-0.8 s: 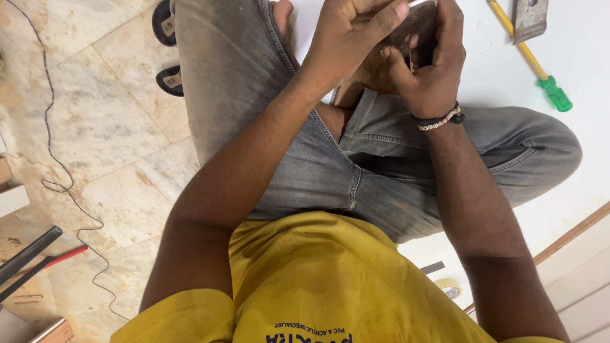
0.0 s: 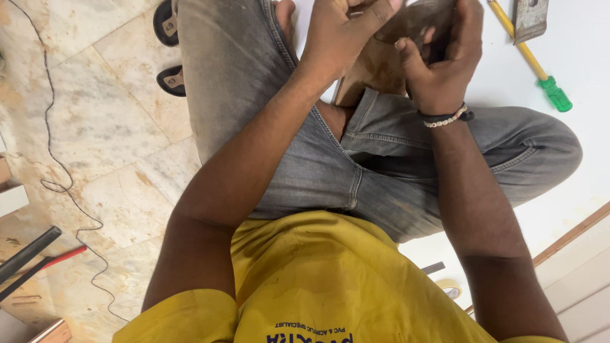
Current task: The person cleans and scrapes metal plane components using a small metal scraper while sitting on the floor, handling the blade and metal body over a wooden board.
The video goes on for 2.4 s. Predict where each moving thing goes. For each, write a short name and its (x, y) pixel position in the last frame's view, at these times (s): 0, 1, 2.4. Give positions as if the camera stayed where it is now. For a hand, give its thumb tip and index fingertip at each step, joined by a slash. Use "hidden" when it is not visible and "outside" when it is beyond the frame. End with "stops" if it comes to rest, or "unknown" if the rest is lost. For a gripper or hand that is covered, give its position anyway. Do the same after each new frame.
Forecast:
slotted metal plane blade: (416, 30) (407, 43) (394, 66)
left hand: (393, 3)/(395, 9) outside/(386, 1) (403, 23)/(400, 21)
right hand: (399, 43)/outside (399, 51)/outside (420, 36)/(385, 48)

